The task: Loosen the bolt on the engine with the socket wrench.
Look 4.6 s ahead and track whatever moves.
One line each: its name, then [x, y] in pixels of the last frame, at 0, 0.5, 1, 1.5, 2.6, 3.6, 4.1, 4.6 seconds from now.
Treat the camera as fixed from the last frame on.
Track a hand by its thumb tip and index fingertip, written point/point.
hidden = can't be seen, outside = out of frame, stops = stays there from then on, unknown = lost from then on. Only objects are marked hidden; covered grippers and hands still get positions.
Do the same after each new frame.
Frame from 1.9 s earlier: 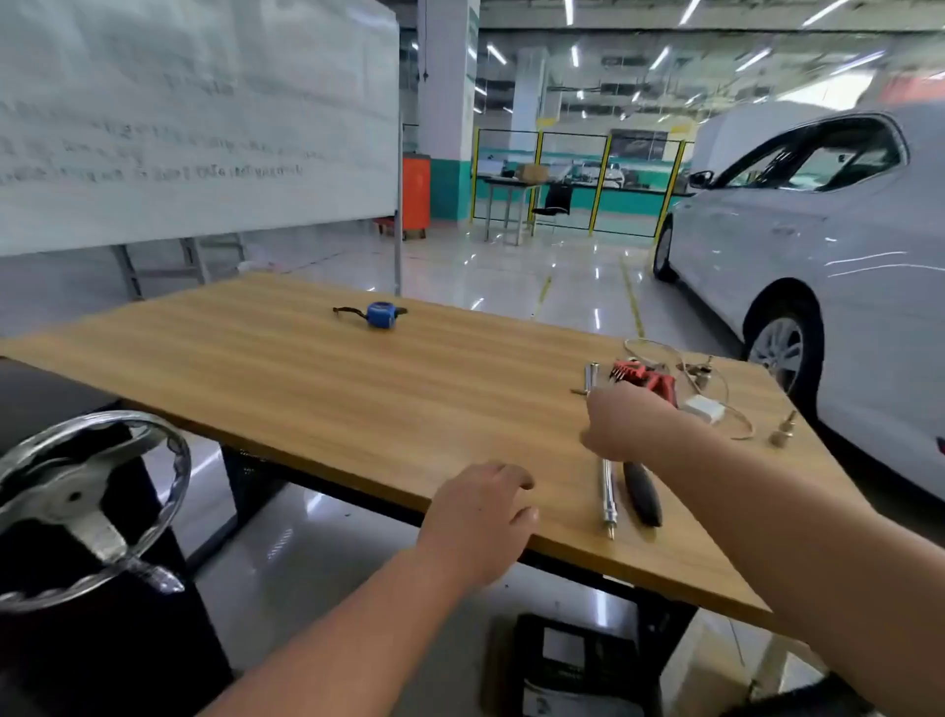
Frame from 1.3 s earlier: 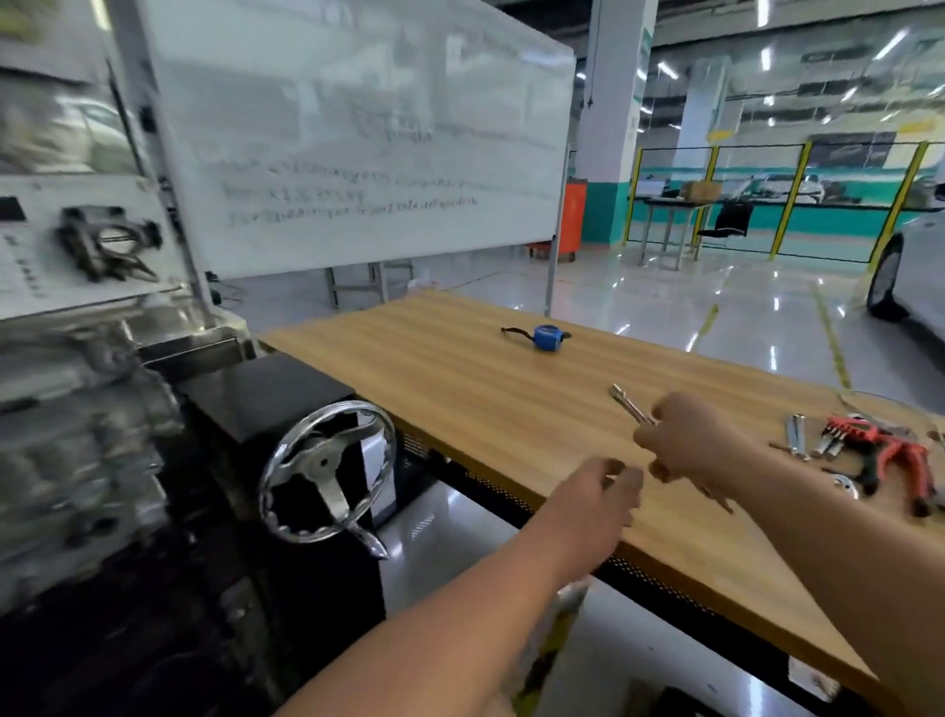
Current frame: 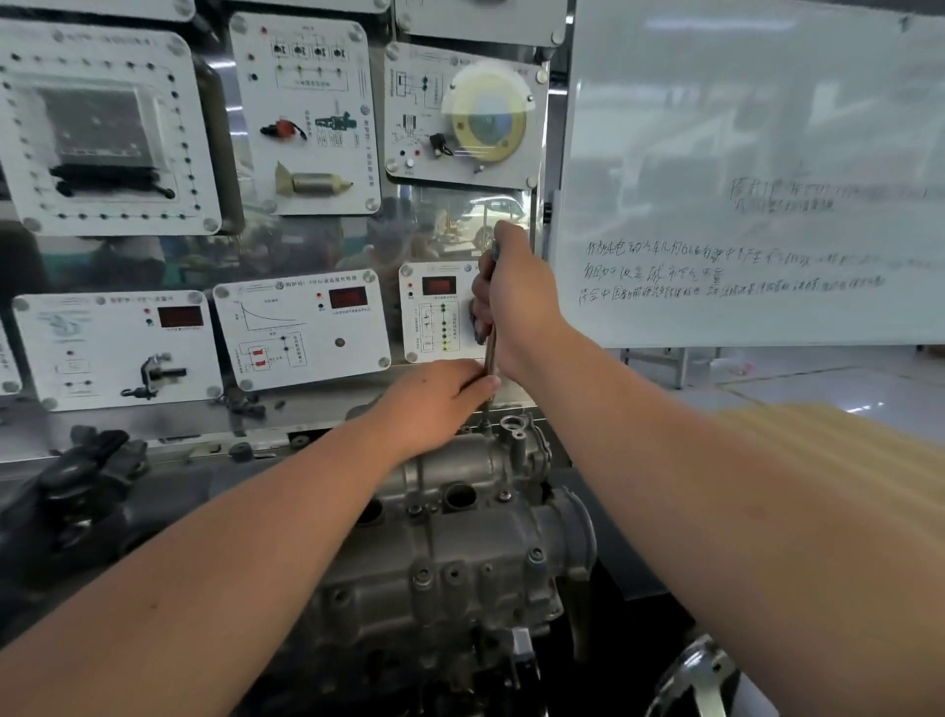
left hand: [494, 374]/[482, 399] [488, 375]/[480, 397] [491, 375]/[482, 400] [486, 381]/[484, 400] [487, 380]/[493, 377] [485, 383]/[495, 371] stops
right hand: [493, 240]/[492, 274] [480, 239]/[479, 279] [481, 238]/[480, 283] [464, 253]/[461, 295] [468, 313]/[483, 305] [472, 313]/[479, 308] [472, 313]/[479, 309] [477, 311]/[475, 315]

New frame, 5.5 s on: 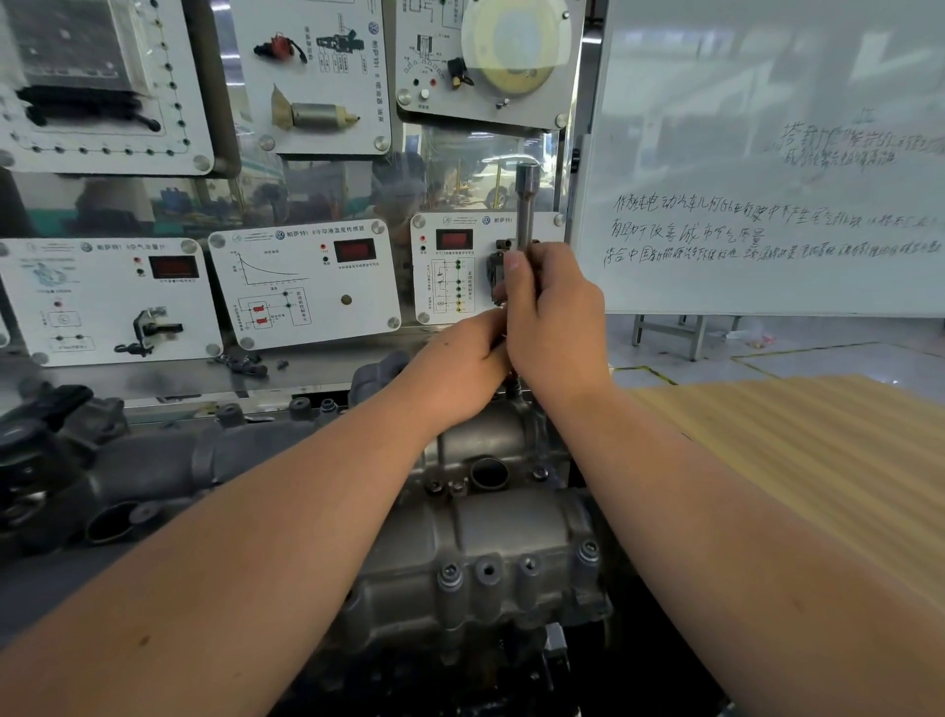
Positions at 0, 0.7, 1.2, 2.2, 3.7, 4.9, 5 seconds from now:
right hand: [513, 251]/[513, 266] [501, 249]/[517, 249] [498, 253]/[521, 254] [509, 249]/[516, 267] [513, 249]/[509, 267] [509, 245]/[523, 249] [514, 245]/[520, 261]

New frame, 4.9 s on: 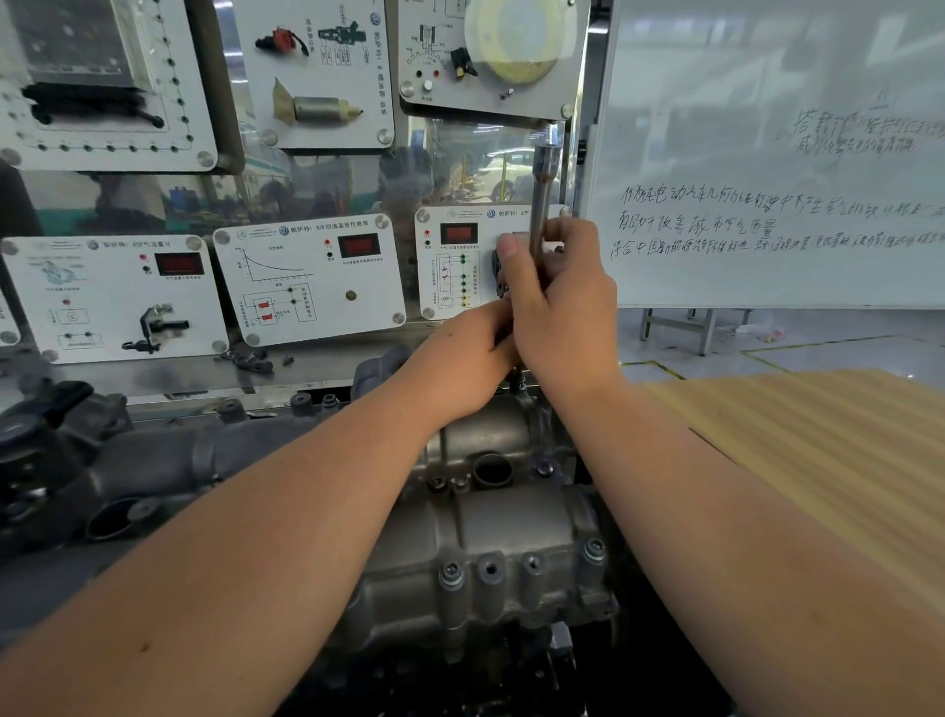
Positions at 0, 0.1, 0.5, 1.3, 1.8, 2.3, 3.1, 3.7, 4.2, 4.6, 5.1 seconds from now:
left hand: [526, 326]/[538, 335] [526, 328]/[538, 332] [524, 329]/[540, 331] [524, 323]/[543, 330] [524, 329]/[546, 324] [523, 332]/[545, 318] [527, 328]/[543, 323] [527, 333]/[554, 324] [529, 323]/[548, 317] [527, 326]/[548, 319] [527, 323]/[550, 310]

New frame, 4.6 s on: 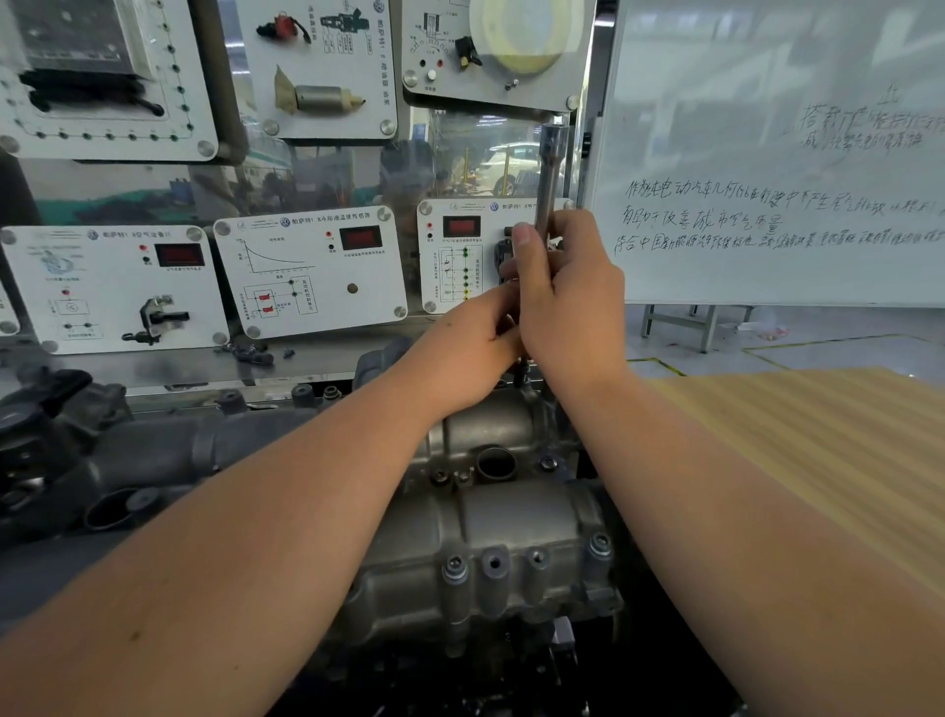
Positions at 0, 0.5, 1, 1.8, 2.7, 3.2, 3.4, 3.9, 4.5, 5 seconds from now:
right hand: [522, 225]/[530, 232] [524, 229]/[524, 235] [529, 225]/[516, 238] [533, 225]/[530, 234] [536, 224]/[525, 233] [542, 222]/[524, 237] [523, 222]/[534, 219] [525, 224]/[531, 223] [533, 222]/[533, 233] [534, 221]/[529, 228]

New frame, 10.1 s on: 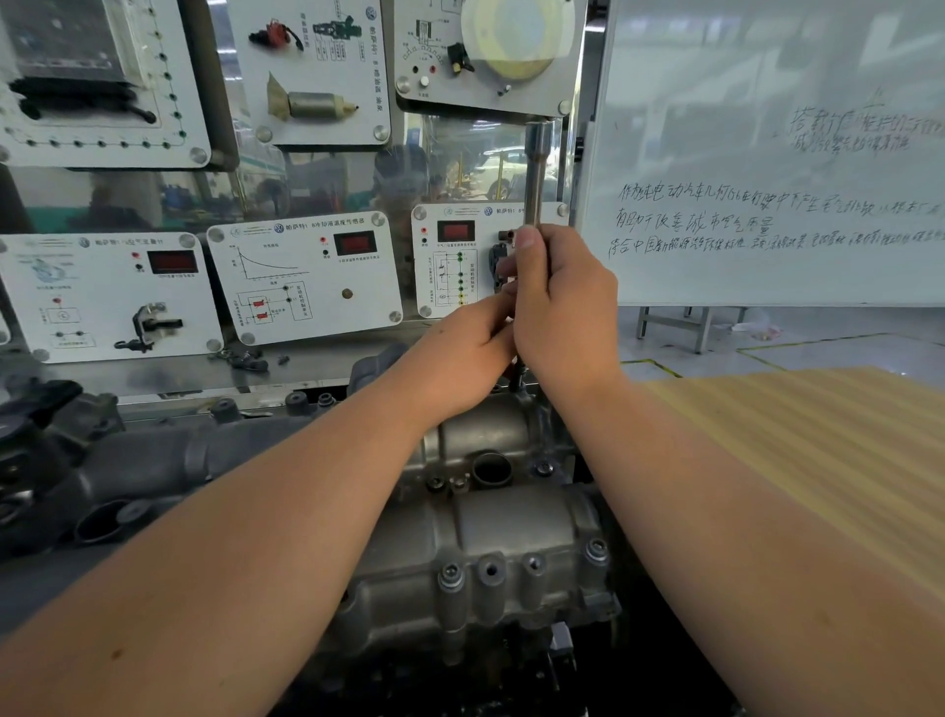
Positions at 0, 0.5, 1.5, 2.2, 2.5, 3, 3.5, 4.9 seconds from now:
right hand: [530, 230]/[513, 243] [533, 228]/[515, 242] [525, 229]/[516, 230] [517, 231]/[523, 236] [525, 225]/[530, 218] [526, 228]/[519, 231] [527, 226]/[525, 225] [528, 226]/[516, 239]

